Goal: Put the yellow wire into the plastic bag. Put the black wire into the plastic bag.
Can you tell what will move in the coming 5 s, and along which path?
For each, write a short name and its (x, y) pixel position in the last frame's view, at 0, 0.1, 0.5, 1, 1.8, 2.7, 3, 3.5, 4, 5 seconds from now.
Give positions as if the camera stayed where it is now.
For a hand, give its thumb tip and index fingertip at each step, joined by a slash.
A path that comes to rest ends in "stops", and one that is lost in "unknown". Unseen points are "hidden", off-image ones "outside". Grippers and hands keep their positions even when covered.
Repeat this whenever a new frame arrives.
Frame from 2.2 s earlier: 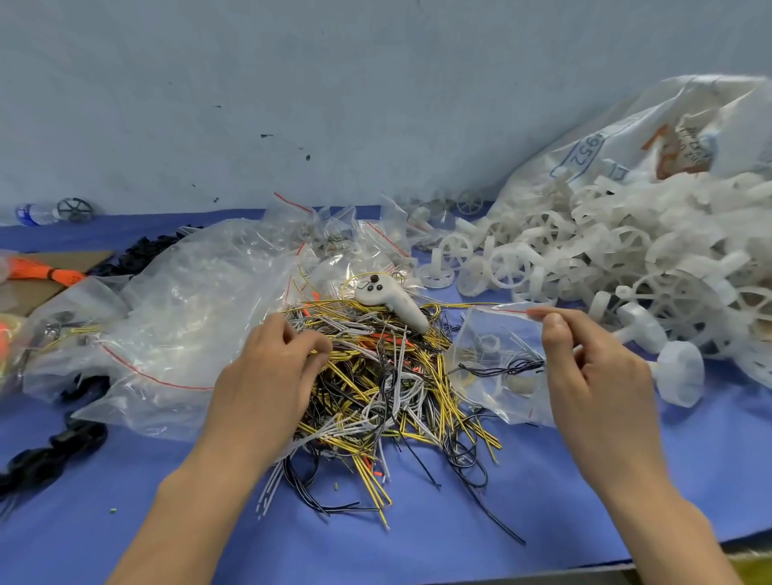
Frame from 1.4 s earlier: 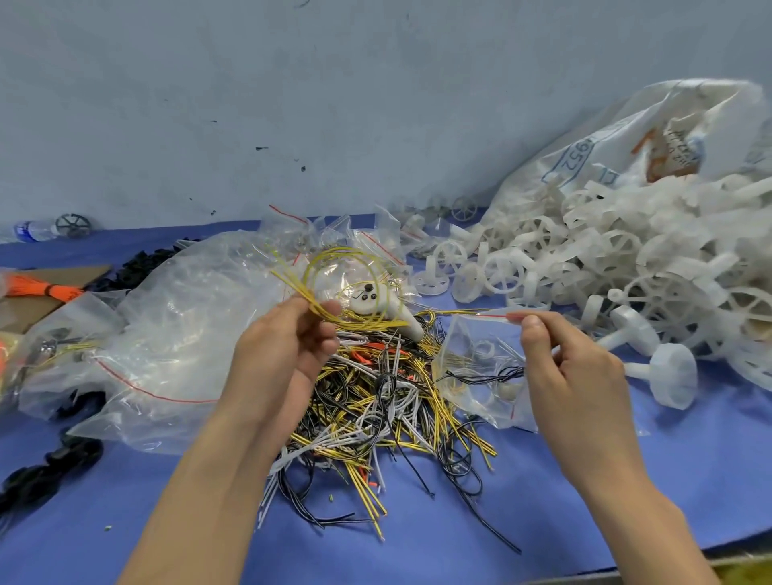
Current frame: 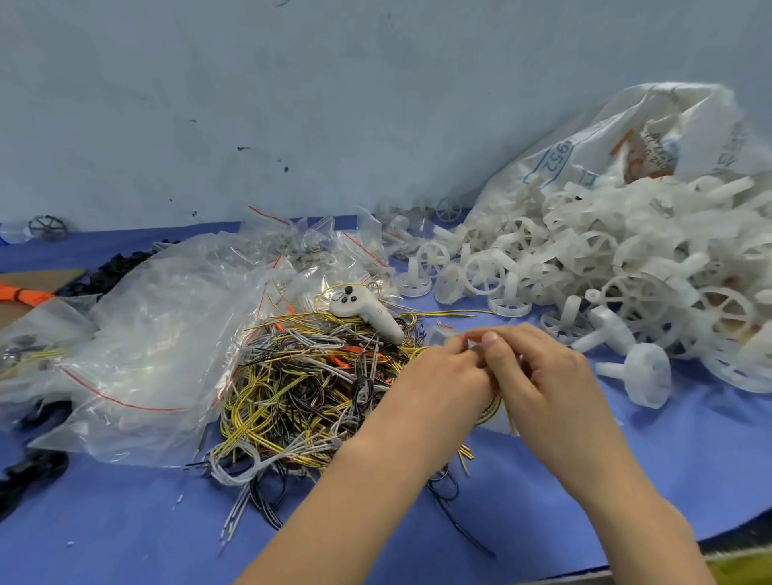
clear zip bag with kit parts: (501, 404) (493, 414) (501, 350) (492, 376) (423, 381) (454, 357) (458, 354) (454, 360) (457, 366) (475, 372)
coiled yellow wire bundle: (489, 408) (426, 357) hidden hidden hidden hidden hidden hidden hidden hidden
small clear packet of metal parts: hidden hidden hidden hidden (372, 232) (372, 232) (382, 248) (377, 227) (395, 277) hidden
right hand: (490, 336)/(463, 342) (479, 338)/(453, 346) (455, 359)/(430, 364) (459, 330)/(437, 329) (426, 313)/(411, 326) (469, 289)/(459, 311) (476, 288)/(463, 311) (480, 294)/(463, 314) (485, 308)/(470, 326) (494, 290)/(472, 309)

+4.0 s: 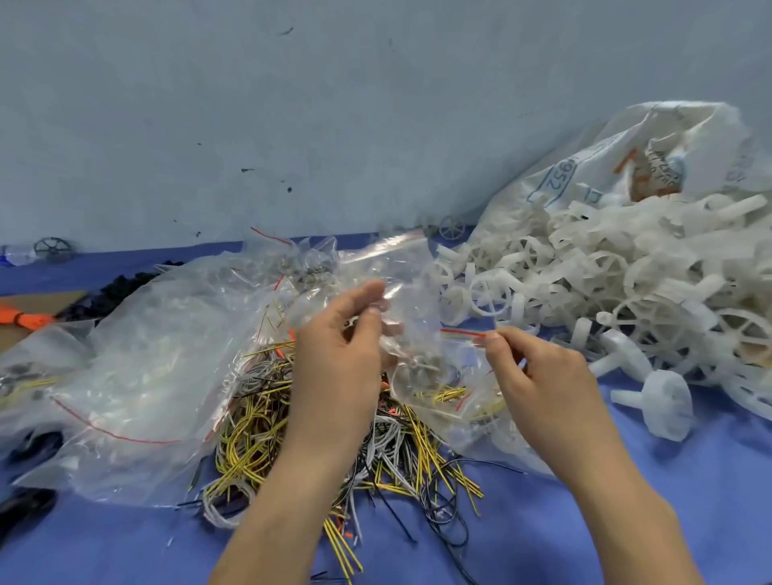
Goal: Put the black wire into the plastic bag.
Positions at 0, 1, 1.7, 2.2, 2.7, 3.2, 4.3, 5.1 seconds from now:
clear zip bag with kit parts: (464, 398) (484, 406) (466, 418) (466, 438) (456, 439) (458, 436) (466, 418) (479, 416)
black plastic ring: hidden hidden hidden hidden (60, 486) (45, 497) (414, 373) (460, 425)
left hand: (375, 305)/(386, 280) (441, 365)/(485, 366) (464, 403)/(480, 380) (71, 427)/(103, 393) (54, 495)/(60, 489) (43, 492)/(43, 484) (408, 375)/(420, 356) (455, 421)/(460, 413)
right hand: (493, 336)/(478, 354) (502, 319)/(479, 337) (452, 342)/(433, 344) (407, 352)/(405, 380) (409, 353)/(408, 383) (411, 352)/(408, 374) (496, 354)/(471, 367) (501, 352)/(474, 359)

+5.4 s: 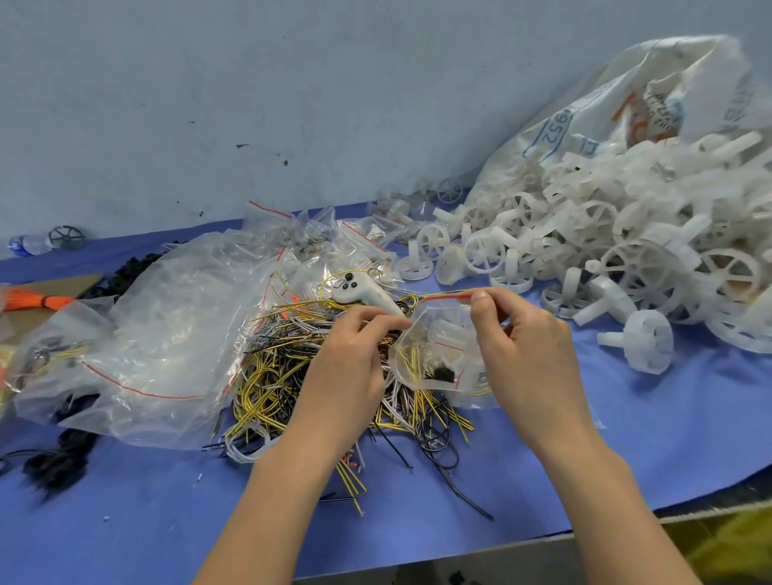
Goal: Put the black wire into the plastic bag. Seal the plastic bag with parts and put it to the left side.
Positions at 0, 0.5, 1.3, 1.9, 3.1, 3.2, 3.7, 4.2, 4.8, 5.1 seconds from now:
clear zip bag with kit parts: (449, 358) (445, 354) (477, 275) (417, 322) (411, 349) stops
coiled yellow wire bundle: hidden hidden (453, 329) (400, 383) (385, 398) stops
black plastic ring: (444, 375) (453, 347) (472, 285) (413, 345) (402, 363) stops
left hand: (373, 348)/(410, 321) (393, 334)/(410, 318) (387, 211)/(394, 205) (324, 241)/(317, 204) (324, 257)/(317, 229) (325, 257)/(317, 227) (322, 255)/(316, 230) (325, 256)/(317, 227) stops
right hand: (483, 294)/(459, 305) (472, 323)/(462, 299) (563, 164)/(547, 193) (519, 216)/(497, 230) (495, 230)/(482, 237) (493, 230)/(482, 239) (476, 239)/(463, 258) (477, 237)/(472, 266) (465, 242)/(456, 258) (471, 241)/(460, 268)

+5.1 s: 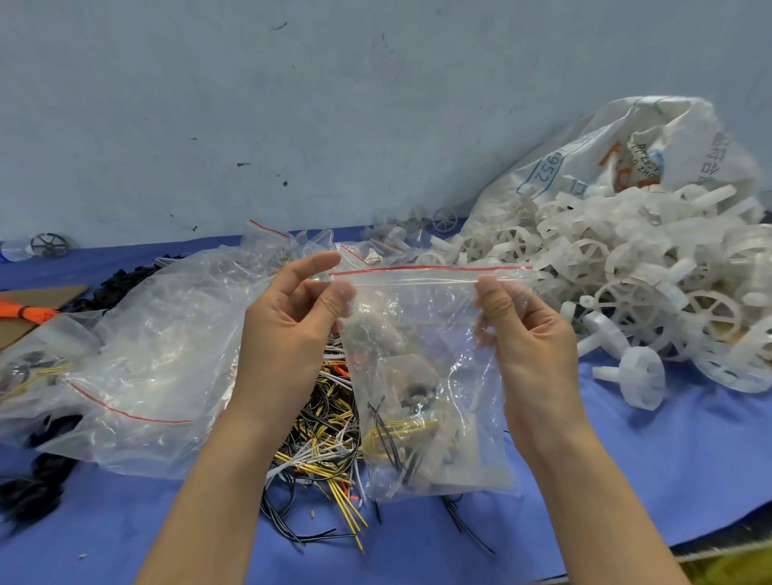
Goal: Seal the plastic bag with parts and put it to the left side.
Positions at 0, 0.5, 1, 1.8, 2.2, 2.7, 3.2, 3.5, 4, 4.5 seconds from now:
left hand: (347, 284)/(341, 255) (379, 294)/(389, 300) (382, 297)/(392, 310) (390, 296)/(398, 310) (392, 299)/(402, 308) (407, 300)/(417, 306) (413, 303)/(422, 304) (414, 301)/(421, 310) (411, 299)/(420, 315) (399, 293)/(407, 302)
right hand: (488, 278)/(476, 303) (459, 286)/(442, 296) (454, 297)/(445, 302) (442, 291)/(428, 300) (446, 294)/(433, 309) (426, 297)/(412, 299) (432, 298)/(418, 299) (430, 298)/(418, 311) (428, 297)/(420, 317) (432, 289)/(431, 320)

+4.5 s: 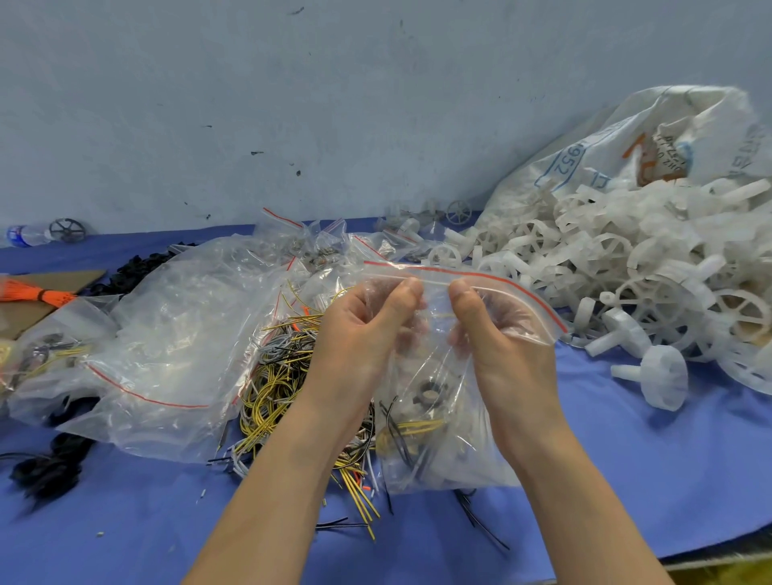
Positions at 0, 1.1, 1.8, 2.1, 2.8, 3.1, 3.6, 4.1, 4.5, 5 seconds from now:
clear zip bag with kit parts: (442, 380) (435, 380) (437, 375) (445, 377) (450, 384) (425, 380) (400, 366) (395, 365) (416, 363) (423, 371)
coiled yellow wire bundle: (413, 429) (407, 429) (410, 424) (416, 424) (416, 429) (399, 426) (382, 408) (379, 404) (387, 420) (387, 431)
black plastic ring: (428, 393) (425, 395) (424, 391) (433, 391) (431, 395) (417, 391) (393, 378) (384, 378) (402, 385) (396, 392)
left hand: (419, 282)/(426, 292) (396, 277)/(400, 291) (356, 268)/(374, 279) (388, 264)/(406, 275) (387, 268)/(399, 278) (349, 264)/(360, 278) (312, 254)/(329, 265) (302, 260)/(318, 272) (336, 242)/(332, 236) (436, 275)/(425, 285)
right hand: (454, 279)/(452, 311) (453, 281)/(449, 314) (495, 261)/(565, 232) (407, 267)/(416, 240) (394, 279)/(403, 280) (401, 291)/(408, 295) (434, 287)/(463, 292) (458, 286)/(491, 304) (510, 252)/(505, 265) (494, 236)/(493, 262)

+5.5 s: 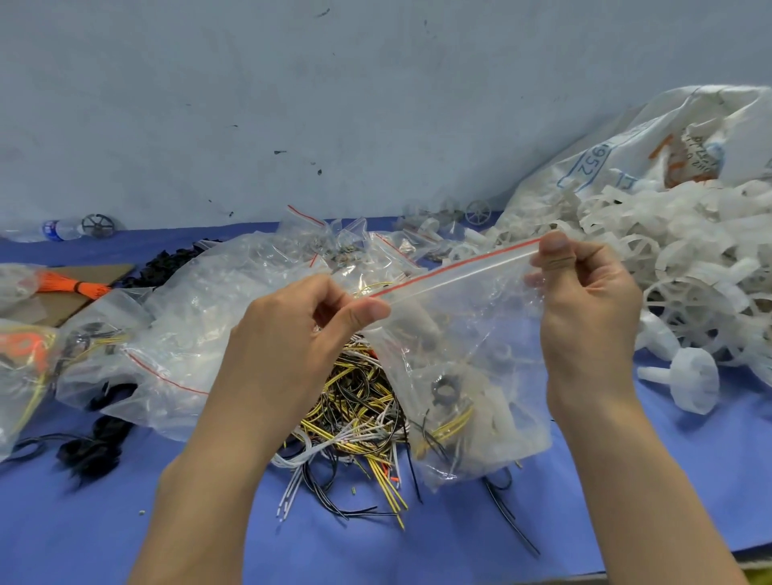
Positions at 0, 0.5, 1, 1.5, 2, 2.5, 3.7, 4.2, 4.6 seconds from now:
clear zip bag with kit parts: (464, 362) (457, 362) (217, 256) outside outside (21, 285) stops
coiled yellow wire bundle: (444, 431) (435, 420) (250, 308) hidden hidden hidden hidden hidden hidden
empty clear zip bag with red stripe: (207, 332) (207, 332) (207, 332) (207, 332) (207, 332) (207, 332) (215, 318) (386, 226) (391, 275)
left hand: (387, 300)/(349, 320) (435, 354)/(432, 359) (171, 233)/(193, 245) outside (20, 312)/(23, 300) (389, 330)/(393, 290) (187, 357)/(198, 365) (423, 270)/(434, 261) (446, 319)/(441, 330)
right hand: (554, 222)/(547, 248) (536, 219)/(532, 240) (407, 226)/(405, 193) (348, 269)/(342, 243) (349, 292)/(339, 274) (401, 306)/(387, 296) (414, 307)/(400, 302) (440, 263)/(425, 261) (443, 290)/(434, 316)

